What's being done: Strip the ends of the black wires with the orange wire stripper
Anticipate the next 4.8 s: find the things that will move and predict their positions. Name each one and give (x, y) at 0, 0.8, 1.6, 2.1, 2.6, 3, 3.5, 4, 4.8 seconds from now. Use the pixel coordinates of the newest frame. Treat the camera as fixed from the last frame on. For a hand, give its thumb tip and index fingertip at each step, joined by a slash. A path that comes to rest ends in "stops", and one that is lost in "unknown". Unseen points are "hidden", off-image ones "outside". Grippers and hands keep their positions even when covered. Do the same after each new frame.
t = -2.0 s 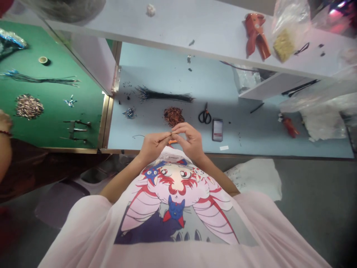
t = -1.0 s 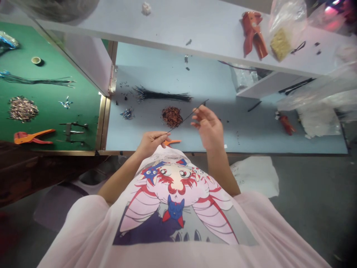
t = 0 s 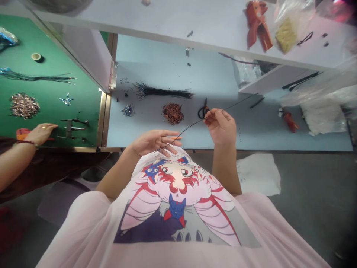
single black wire: (212, 116) (216, 112) (213, 109) (192, 107) (201, 108) (191, 119) (162, 130) (152, 141) (157, 134)
left hand: (166, 131)/(180, 136) (173, 139)/(176, 136) (170, 133)/(176, 138) (169, 132)/(169, 138) (169, 131)/(169, 135) (166, 134)/(169, 134) (147, 138)/(149, 141) (152, 144)/(152, 134) (162, 135)/(163, 135)
right hand: (215, 110)/(212, 113) (182, 127)/(178, 130) (180, 128)/(178, 132) (169, 127)/(168, 131) (169, 125)/(167, 128) (170, 129)/(166, 132) (181, 120)/(175, 122) (164, 133)/(161, 137) (163, 131)/(161, 136)

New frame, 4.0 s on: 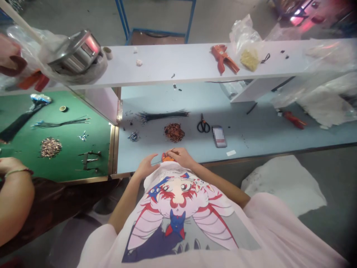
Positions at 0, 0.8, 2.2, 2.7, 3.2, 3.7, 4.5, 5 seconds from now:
orange wire stripper: (168, 158) (168, 158) (176, 155) (184, 156) (198, 145) (216, 141) (226, 147) (217, 139)
single black wire: (158, 162) (162, 154) (158, 157) (164, 153) (166, 144) (181, 141) (187, 148) (180, 143)
left hand: (159, 165)/(158, 155) (167, 155)/(168, 155) (161, 157)/(164, 156) (163, 156)/(166, 156) (170, 146)/(169, 145) (185, 141)/(184, 141) (192, 145)/(191, 143) (183, 141)/(183, 142)
right hand: (168, 153)/(166, 157) (167, 151)/(166, 155) (178, 154)/(178, 153) (180, 156)/(179, 154) (192, 153)/(186, 148) (206, 155)/(196, 151) (211, 159)/(204, 157) (204, 150)/(203, 152)

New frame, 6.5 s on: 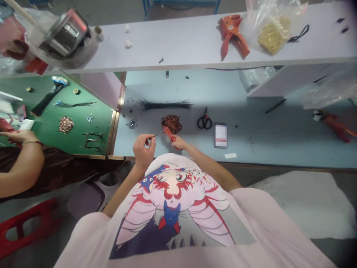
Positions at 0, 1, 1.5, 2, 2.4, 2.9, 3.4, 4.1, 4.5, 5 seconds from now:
orange wire stripper: (171, 136) (186, 145) (187, 146) (184, 145) (184, 145) (187, 138) (184, 144) (182, 146) (184, 144) (185, 144)
single black wire: (150, 138) (161, 140) (163, 142) (162, 141) (162, 141) (157, 140) (159, 145) (163, 146) (152, 142) (149, 140)
left hand: (153, 138)/(154, 138) (166, 140)/(166, 140) (167, 141)/(168, 141) (166, 141)/(167, 141) (165, 141)/(167, 141) (161, 140)/(162, 139) (161, 145)/(162, 145) (162, 148)/(163, 147) (154, 142)/(155, 142) (151, 141)/(151, 140)
right hand: (172, 144)/(170, 141) (186, 159)/(179, 152) (185, 160)/(182, 157) (182, 159)/(187, 160) (182, 158)/(187, 159) (185, 150)/(181, 146) (188, 149)/(189, 144) (187, 144)/(185, 146) (183, 140)/(185, 142) (186, 146)/(189, 140)

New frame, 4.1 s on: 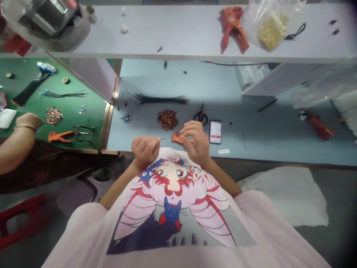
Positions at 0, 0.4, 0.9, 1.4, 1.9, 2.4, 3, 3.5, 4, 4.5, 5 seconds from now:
orange wire stripper: (179, 139) (180, 140) (180, 139) (181, 132) (177, 136) (180, 137) (180, 137) (180, 137) (181, 140) (191, 145) (191, 145)
single black wire: (159, 139) (147, 135) (144, 134) (148, 131) (151, 129) (154, 133) (155, 134) (155, 134) (149, 134) (163, 136) (166, 139)
left hand: (158, 141)/(159, 140) (150, 136)/(151, 136) (146, 134)/(147, 134) (151, 131)/(151, 129) (156, 129)/(158, 128) (160, 132)/(161, 131) (159, 133)/(161, 132) (158, 133)/(159, 133) (154, 134)/(155, 134) (162, 140)/(164, 140) (162, 141)/(165, 142)
right hand: (184, 137)/(182, 139) (179, 135)/(180, 138) (182, 142)/(184, 135) (184, 141)/(181, 135) (181, 149)/(170, 142) (182, 156)/(173, 144) (180, 153)/(175, 148) (186, 150)/(176, 146) (185, 144)/(187, 140) (174, 138)/(171, 131) (172, 141)/(170, 143)

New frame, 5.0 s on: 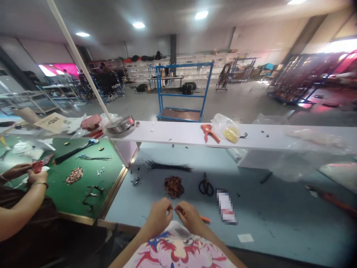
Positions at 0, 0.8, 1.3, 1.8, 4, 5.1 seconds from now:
single black wire: (172, 208) (173, 212) (173, 212) (149, 213) (143, 219) (159, 209)
left hand: (169, 210)/(171, 211) (173, 215)/(174, 216) (173, 217)/(173, 217) (173, 217)/(174, 217) (168, 225)/(169, 223) (159, 209)/(161, 211)
right hand: (178, 211)/(176, 213) (176, 211)/(179, 218) (174, 211)/(179, 219) (175, 212)/(180, 219) (171, 224)/(166, 228) (177, 202)/(175, 206)

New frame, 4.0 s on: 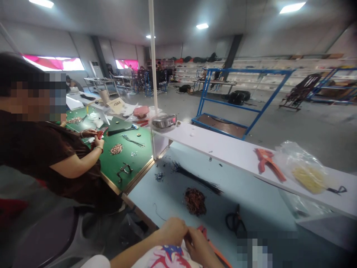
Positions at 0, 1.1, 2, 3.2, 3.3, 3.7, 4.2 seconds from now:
orange wire stripper: (209, 240) (209, 240) (212, 230) (204, 219) (202, 216) (193, 208) (184, 199)
single black wire: (160, 216) (178, 217) (182, 205) (176, 197) (177, 196) (177, 193) (172, 191)
left hand: (181, 237)/(182, 236) (178, 217)/(180, 220) (180, 203)/(187, 208) (178, 199)/(178, 199) (179, 198)/(180, 198) (180, 194)/(182, 194) (176, 191)/(178, 192)
right hand: (186, 239)/(180, 240) (197, 220)/(193, 222) (209, 240)/(204, 238) (195, 244)/(195, 228) (195, 246)/(194, 221) (194, 239)/(189, 221) (182, 220)/(180, 215)

